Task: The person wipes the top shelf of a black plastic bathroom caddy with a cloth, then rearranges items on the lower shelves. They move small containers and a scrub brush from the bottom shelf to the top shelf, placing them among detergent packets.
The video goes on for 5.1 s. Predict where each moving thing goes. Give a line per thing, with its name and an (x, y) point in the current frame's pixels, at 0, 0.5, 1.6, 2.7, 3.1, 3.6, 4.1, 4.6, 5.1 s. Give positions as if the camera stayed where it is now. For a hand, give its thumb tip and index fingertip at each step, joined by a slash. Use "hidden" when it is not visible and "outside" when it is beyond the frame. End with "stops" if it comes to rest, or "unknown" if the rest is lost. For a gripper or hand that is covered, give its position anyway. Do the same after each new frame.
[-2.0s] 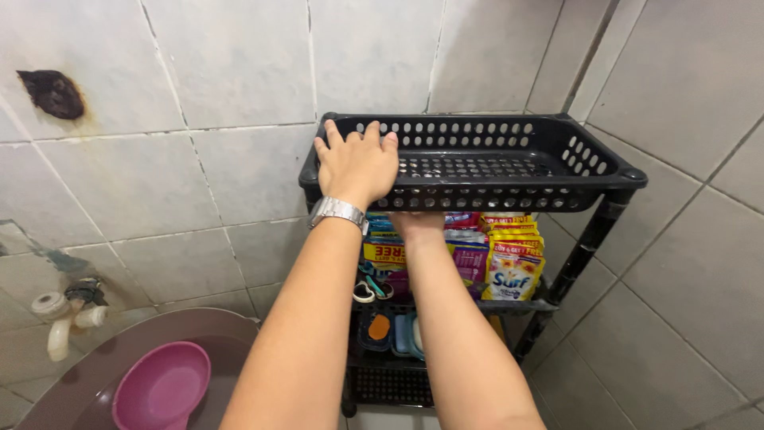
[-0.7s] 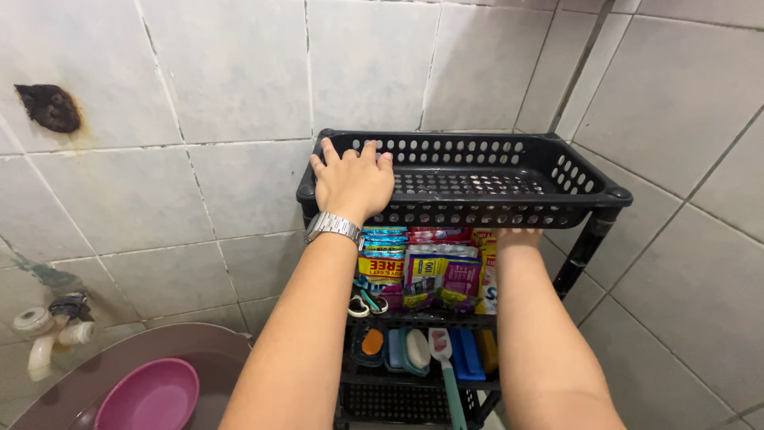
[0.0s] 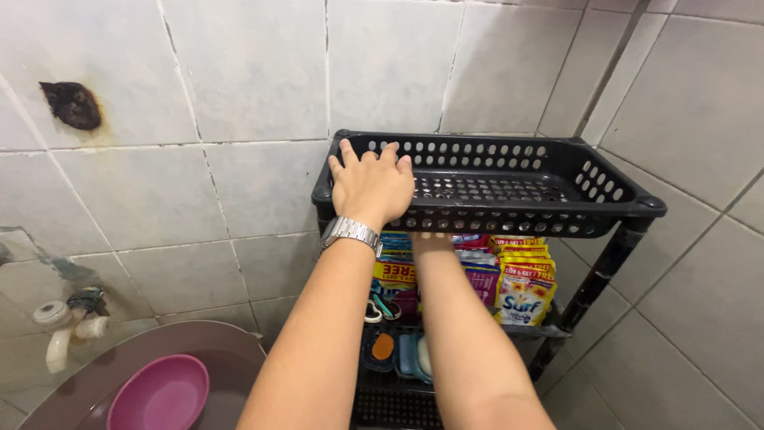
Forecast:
pale pink cloth: hidden hidden (524, 242) hidden hidden (398, 256) (471, 271) (514, 272) (543, 275)
left hand: (404, 160)/(390, 143) (404, 160)/(390, 143) (403, 157)/(390, 145) (402, 160)/(388, 148) (403, 162)/(391, 150) (403, 158)/(390, 148) (398, 156)/(386, 147) (402, 150)/(397, 145) (411, 172)/(410, 149)
right hand: (407, 168)/(415, 149) (376, 188)/(382, 167) (566, 224)/(542, 204) (479, 205)/(452, 185) (415, 199)/(391, 184) (419, 232)/(394, 225) (504, 258)/(459, 240) (568, 255)/(519, 235) (584, 258)/(549, 240)

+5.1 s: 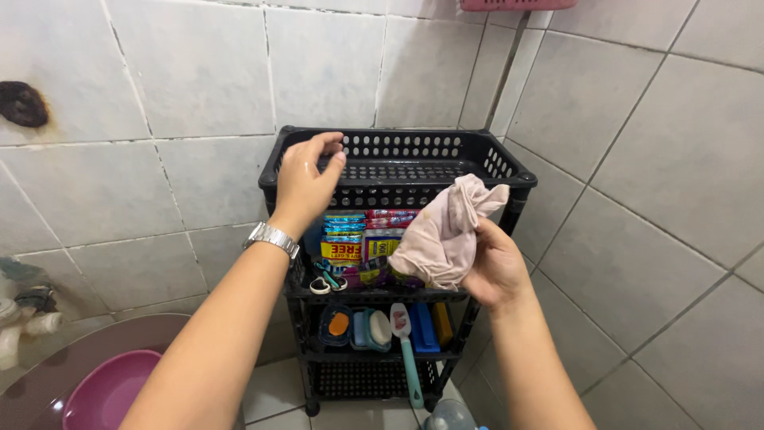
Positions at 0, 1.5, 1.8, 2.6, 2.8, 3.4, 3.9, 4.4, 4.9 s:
pale pink cloth: (448, 232) (597, 187) (605, 153) (489, 252) (458, 261) (440, 274) (441, 274) (441, 272) (457, 281)
left hand: (341, 157)/(340, 138) (320, 147)/(316, 120) (319, 153)/(315, 126) (386, 250)/(404, 231) (380, 260)/(395, 241) (367, 272)/(380, 254) (366, 280)/(378, 260) (373, 301)/(386, 284) (374, 349)/(394, 330)
right hand: (475, 215)/(450, 204) (652, 155)/(625, 145) (593, 140)/(644, 110) (485, 258)/(496, 224) (457, 266)/(465, 233) (447, 275)/(438, 254) (448, 279)/(442, 259) (443, 286)/(437, 259) (419, 340)/(415, 328)

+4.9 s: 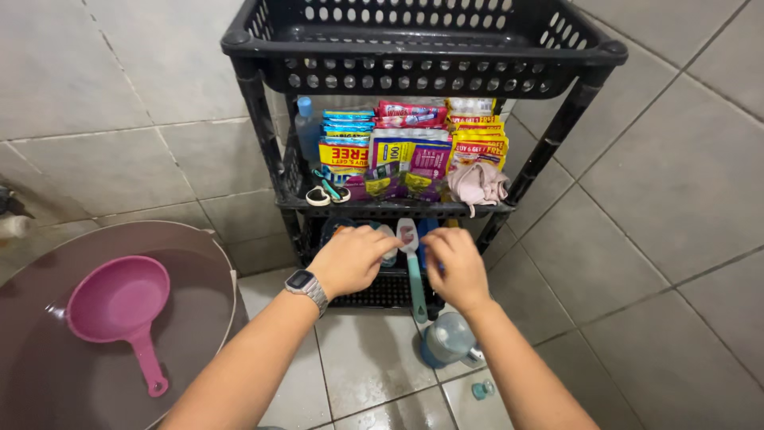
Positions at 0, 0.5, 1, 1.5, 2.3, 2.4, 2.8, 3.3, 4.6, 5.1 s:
blue soap dish with white soap: (387, 239) (387, 239) (387, 239) (387, 239) (386, 239) (385, 241) (384, 243) (384, 240) (382, 251) (403, 259)
left hand: (377, 261)/(400, 242) (373, 264)/(382, 241) (369, 261)/(368, 244) (371, 262)/(367, 249) (374, 257)/(366, 258) (373, 259)/(366, 260) (377, 258)/(366, 260) (374, 249)/(367, 252) (364, 257)/(363, 256) (378, 267)/(378, 270)
right hand: (429, 253)/(425, 241) (409, 264)/(404, 248) (406, 259)/(406, 245) (391, 275)/(396, 270) (391, 279)/(396, 274) (391, 280)/(395, 276) (390, 279)/(394, 274) (390, 280)/(395, 276) (406, 249)/(397, 250) (430, 248)/(420, 252)

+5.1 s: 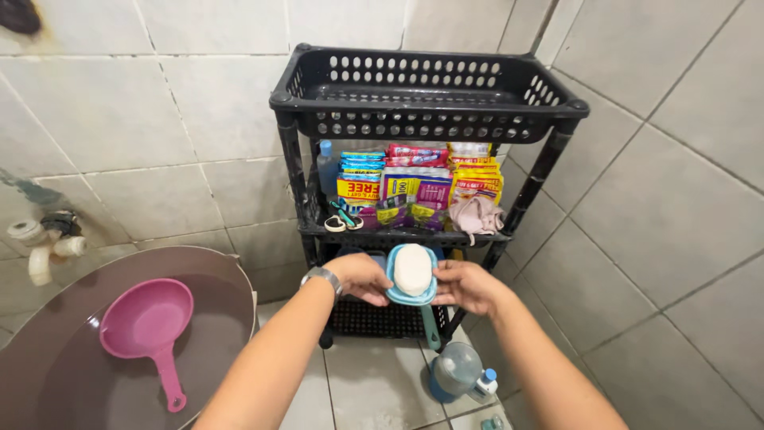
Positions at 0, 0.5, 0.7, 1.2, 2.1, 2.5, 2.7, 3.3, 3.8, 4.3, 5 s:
blue soap dish with white soap: (412, 274) (444, 221) (461, 198) (499, 84) (439, 71) (436, 87) (435, 89) (430, 96) stops
left hand: (390, 285)/(389, 289) (415, 235)/(414, 241) (430, 210)/(427, 219) (457, 76)/(460, 98) (411, 73)/(410, 78) (407, 99)/(403, 96) (408, 103)/(400, 99) (398, 96)/(394, 100) (402, 50)/(405, 42) (399, 66)/(411, 24) (419, 147)/(443, 123)
right hand: (435, 267)/(426, 271) (482, 212)/(470, 216) (504, 186)/(484, 193) (548, 71)/(520, 82) (466, 63)/(454, 71) (467, 86)/(458, 86) (469, 94)/(457, 89) (468, 98)/(461, 92) (489, 61)/(489, 59) (495, 20)/outside (457, 92)/(467, 50)

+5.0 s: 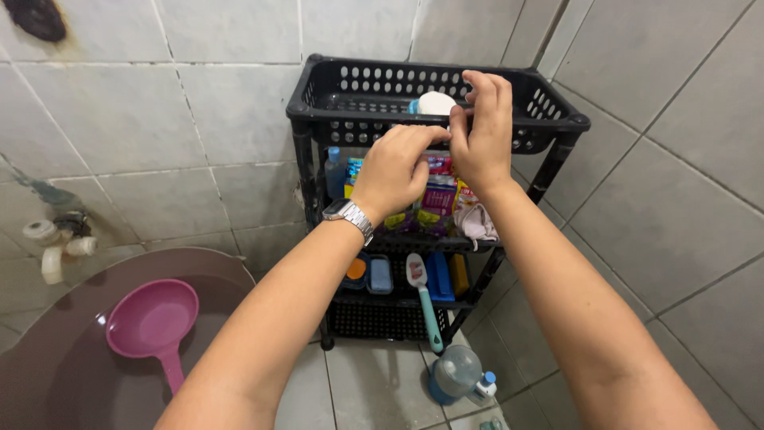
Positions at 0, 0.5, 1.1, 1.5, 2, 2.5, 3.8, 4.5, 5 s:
left hand: (421, 158)/(443, 136) (403, 189)/(418, 165) (392, 233)/(402, 217) (386, 265)/(393, 249) (371, 289)/(381, 273) (374, 300)/(372, 289) (375, 301)/(374, 300) (378, 297)/(376, 294) (372, 281)/(371, 280)
right hand: (457, 107)/(467, 70) (436, 164)/(439, 136) (414, 230)/(413, 206) (400, 266)/(398, 247) (397, 292)/(394, 278) (396, 295)/(396, 282) (394, 300)/(395, 297) (393, 289)/(389, 288) (401, 287)/(395, 285)

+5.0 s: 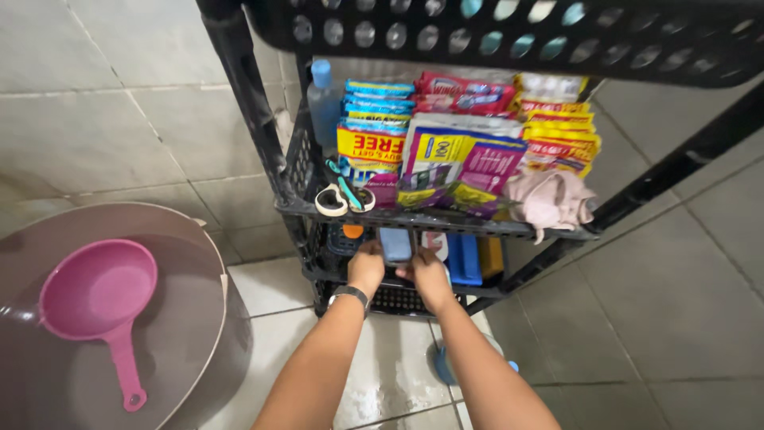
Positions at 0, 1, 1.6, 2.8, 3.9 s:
clear soap dish with blue soap: (395, 245) (413, 267) (430, 271) (507, 226) hidden
left hand: (376, 246)/(376, 243) (387, 255)/(389, 251) (401, 261)/(409, 266) (449, 213)/(447, 226) unknown
right hand: (415, 258)/(407, 254) (444, 256)/(433, 248) (467, 260)/(451, 249) (584, 210)/(532, 190) unknown

